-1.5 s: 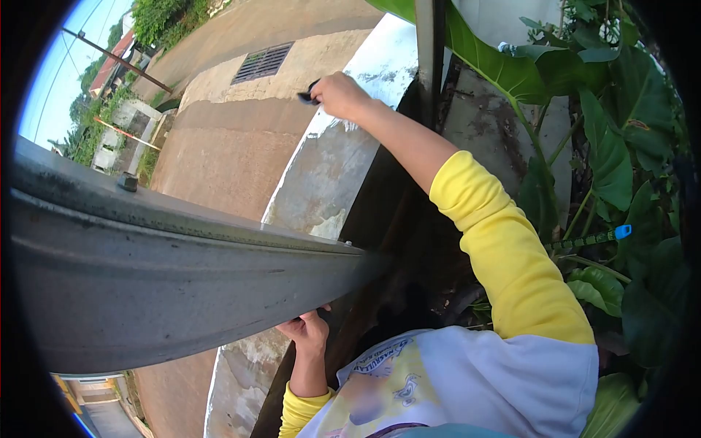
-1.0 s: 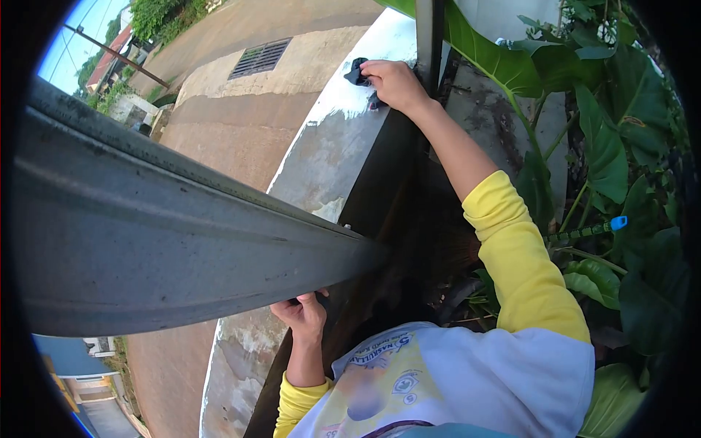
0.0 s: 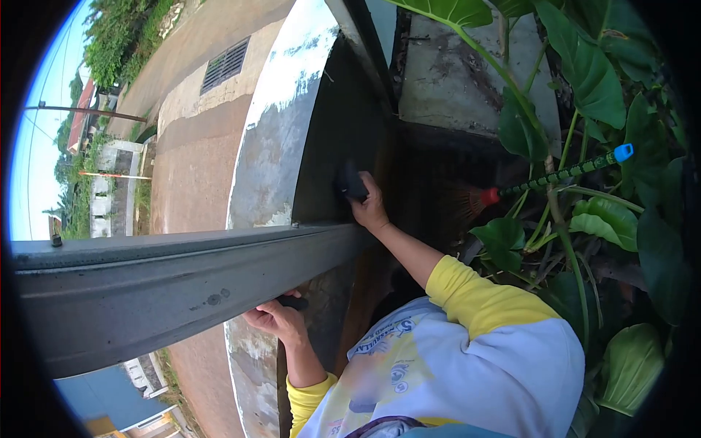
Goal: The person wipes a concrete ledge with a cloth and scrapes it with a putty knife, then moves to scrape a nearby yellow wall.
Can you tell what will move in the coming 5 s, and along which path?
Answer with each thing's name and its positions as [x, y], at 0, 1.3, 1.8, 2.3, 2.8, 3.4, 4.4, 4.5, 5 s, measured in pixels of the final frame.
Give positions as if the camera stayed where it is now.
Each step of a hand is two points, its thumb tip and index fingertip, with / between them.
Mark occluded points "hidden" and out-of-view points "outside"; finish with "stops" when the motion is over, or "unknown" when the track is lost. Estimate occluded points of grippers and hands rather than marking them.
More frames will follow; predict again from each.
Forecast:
dark grey cloth: [350, 182] [379, 168] [352, 108] [356, 209] [394, 188] [274, 163] [198, 321] [198, 321] [241, 252]
putty knife with blue and black handle: [287, 301] [289, 303] [289, 303] [289, 303] [280, 305] [205, 326] [217, 380] [217, 384] [232, 387]
left hand: [254, 302]/[253, 285] [247, 307]/[250, 286] [251, 309]/[248, 288] [252, 309]/[256, 290] [254, 302]/[252, 284] [225, 330]/[215, 322] [233, 386]/[219, 372] [233, 390]/[218, 376] [256, 401]/[222, 387]
right hand: [347, 191]/[350, 177] [376, 172]/[381, 162] [350, 112]/[353, 100] [363, 218]/[353, 215] [407, 184]/[398, 166] [283, 154]/[276, 143] [252, 378]/[220, 370] [244, 357]/[211, 342] [248, 255]/[255, 238]

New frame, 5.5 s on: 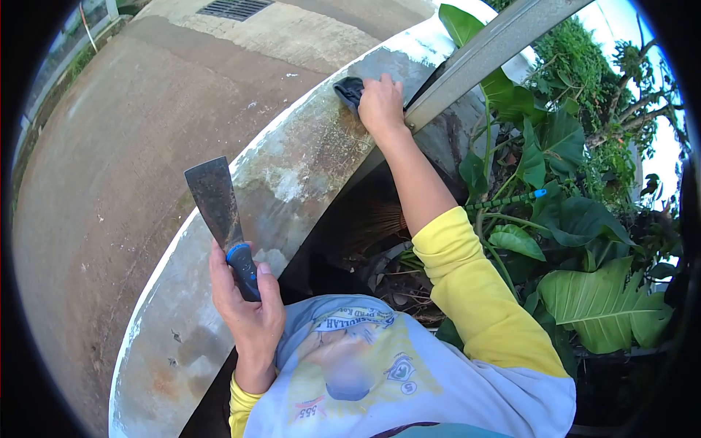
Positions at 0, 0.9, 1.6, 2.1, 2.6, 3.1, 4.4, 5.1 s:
dark grey cloth: [353, 94] [246, 206] [344, 111] [388, 137] [353, 128] stops
putty knife with blue and black handle: [230, 230] [192, 272] [201, 264] [203, 277] [295, 246] [382, 181] [225, 322] [224, 258]
left hand: [259, 266]/[215, 234] [241, 293]/[177, 271] [242, 289]/[186, 263] [245, 297]/[191, 269] [320, 266]/[298, 248] [382, 307]/[369, 281] [148, 388]/[132, 386] [146, 395]/[128, 392]
right hand: [364, 90]/[365, 91] [259, 214]/[237, 195] [356, 114]/[357, 108] [407, 130]/[417, 104] [355, 280]/[350, 222] [414, 195]/[399, 168] [250, 319]/[227, 308] [249, 270]/[246, 243]

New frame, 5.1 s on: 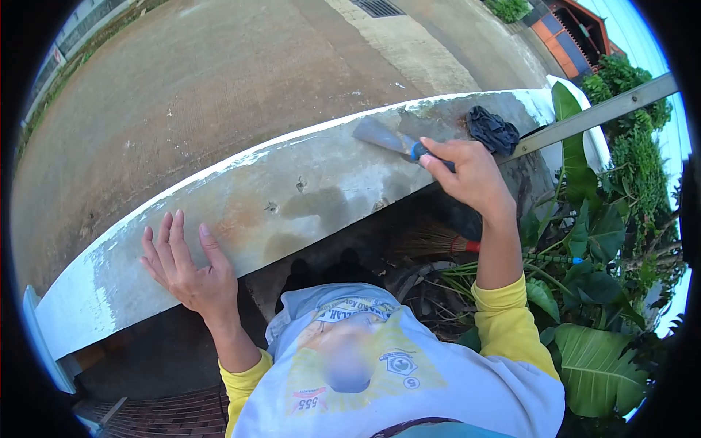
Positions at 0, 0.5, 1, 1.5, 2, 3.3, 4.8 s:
putty knife with blue and black handle: [404, 146] [468, 131] [411, 115] [353, 120] [262, 197] [146, 209] [120, 330]
left hand: [197, 229]/[177, 211] [202, 229]/[183, 209] [190, 241]/[166, 225] [188, 269]/[171, 261] [156, 313]/[128, 344] [166, 302]/[128, 330] [171, 299]/[134, 328]
right hand: [428, 159]/[426, 146] [486, 144]/[481, 128] [427, 121]/[410, 107] [382, 115]/[358, 102] [294, 187]/[270, 170] [159, 201]/[149, 189] [145, 347]/[125, 319]

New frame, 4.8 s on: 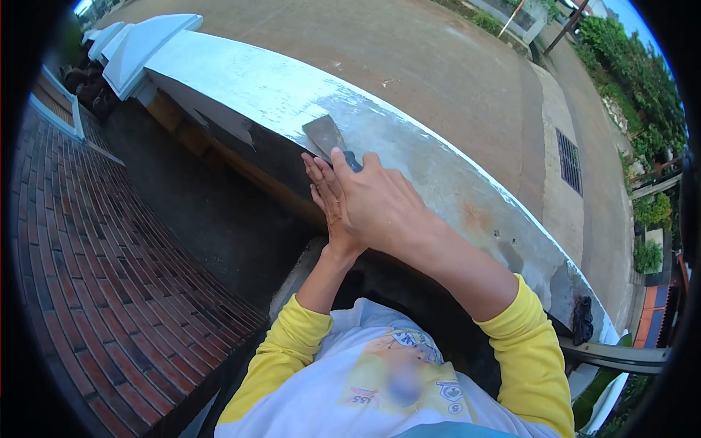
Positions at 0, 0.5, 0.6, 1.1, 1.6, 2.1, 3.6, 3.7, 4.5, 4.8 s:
putty knife with blue and black handle: [337, 149] [440, 171] [471, 194] [382, 193] [300, 99] [348, 62] [433, 212] [362, 155] [510, 259] [414, 166]
left hand: [377, 193]/[316, 162] [365, 238]/[353, 215] [384, 248]/[377, 228] [394, 261]/[395, 240] [317, 223]/[321, 215] [290, 193]/[296, 185] [285, 129]/[298, 118] [280, 127]/[297, 115] [351, 167]/[359, 162] [366, 184]/[374, 181]
right hand: [343, 185]/[348, 151] [449, 221]/[448, 179] [462, 234]/[477, 199] [368, 247]/[358, 225] [287, 136]/[282, 112] [346, 102]/[346, 69] [461, 236]/[472, 238] [375, 184]/[388, 181] [525, 284]/[531, 289] [410, 189]/[423, 187]

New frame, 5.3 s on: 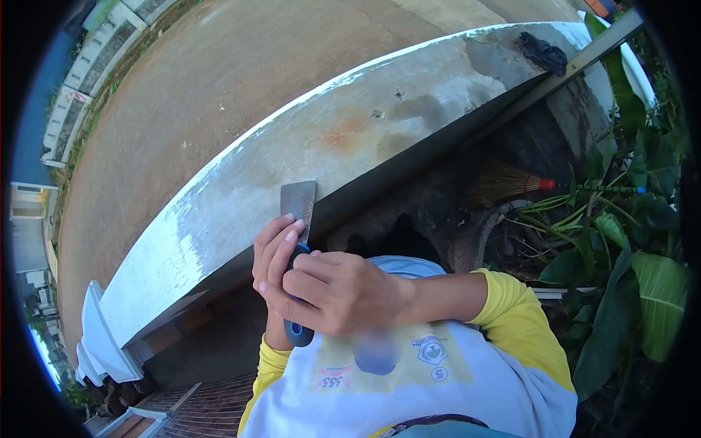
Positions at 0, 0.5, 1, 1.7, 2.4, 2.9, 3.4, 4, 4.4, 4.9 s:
putty knife with blue and black handle: [298, 250] [361, 179] [388, 157] [339, 171] [510, 202] [489, 204] [428, 180] [447, 159] [442, 173] [433, 176]
left hand: [312, 257]/[294, 230] [282, 243]/[273, 227] [281, 225]/[276, 220] [280, 226]/[275, 220] [273, 225]/[272, 221] [396, 261]/[384, 249] [382, 257]/[375, 235] [370, 253]/[367, 230] [381, 253]/[377, 231] [381, 254]/[376, 232]
right hand: [297, 302]/[285, 288] [309, 221]/[314, 212] [355, 179]/[363, 168] [320, 172]/[322, 155] [495, 210]/[502, 211] [497, 212]/[487, 210] [427, 198]/[435, 185] [442, 174]/[450, 166] [440, 190]/[446, 179] [429, 191]/[439, 180]

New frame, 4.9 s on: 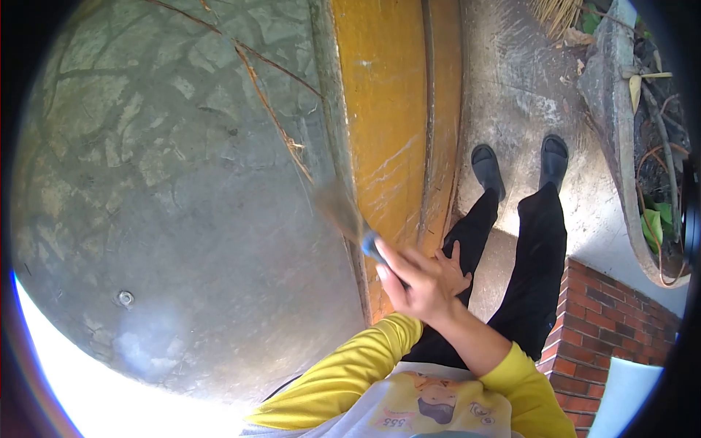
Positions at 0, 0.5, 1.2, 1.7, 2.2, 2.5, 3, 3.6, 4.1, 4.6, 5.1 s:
putty knife with blue and black handle: [364, 235] [329, 163] [298, 79] [353, 160] [352, 196] [315, 135] [291, 137] [202, 15] [232, 93] [225, 101] [212, 47]
left hand: [469, 276]/[452, 243] [468, 278]/[453, 242] [467, 276]/[452, 240] [463, 276]/[451, 238] [473, 273]/[456, 246] [365, 239]/[343, 217] [208, 212]/[146, 202] [220, 204]/[162, 197] [212, 208]/[151, 196] [213, 207]/[154, 192] [210, 212]/[154, 190]
right hand: [382, 269]/[378, 238] [358, 211]/[349, 166] [327, 151]/[323, 93] [373, 202]/[371, 157] [367, 230]/[365, 187] [354, 191]/[338, 132] [334, 188]/[318, 132] [248, 60]/[227, 3] [278, 153]/[235, 68] [274, 163]/[239, 83] [249, 100]/[233, 22]

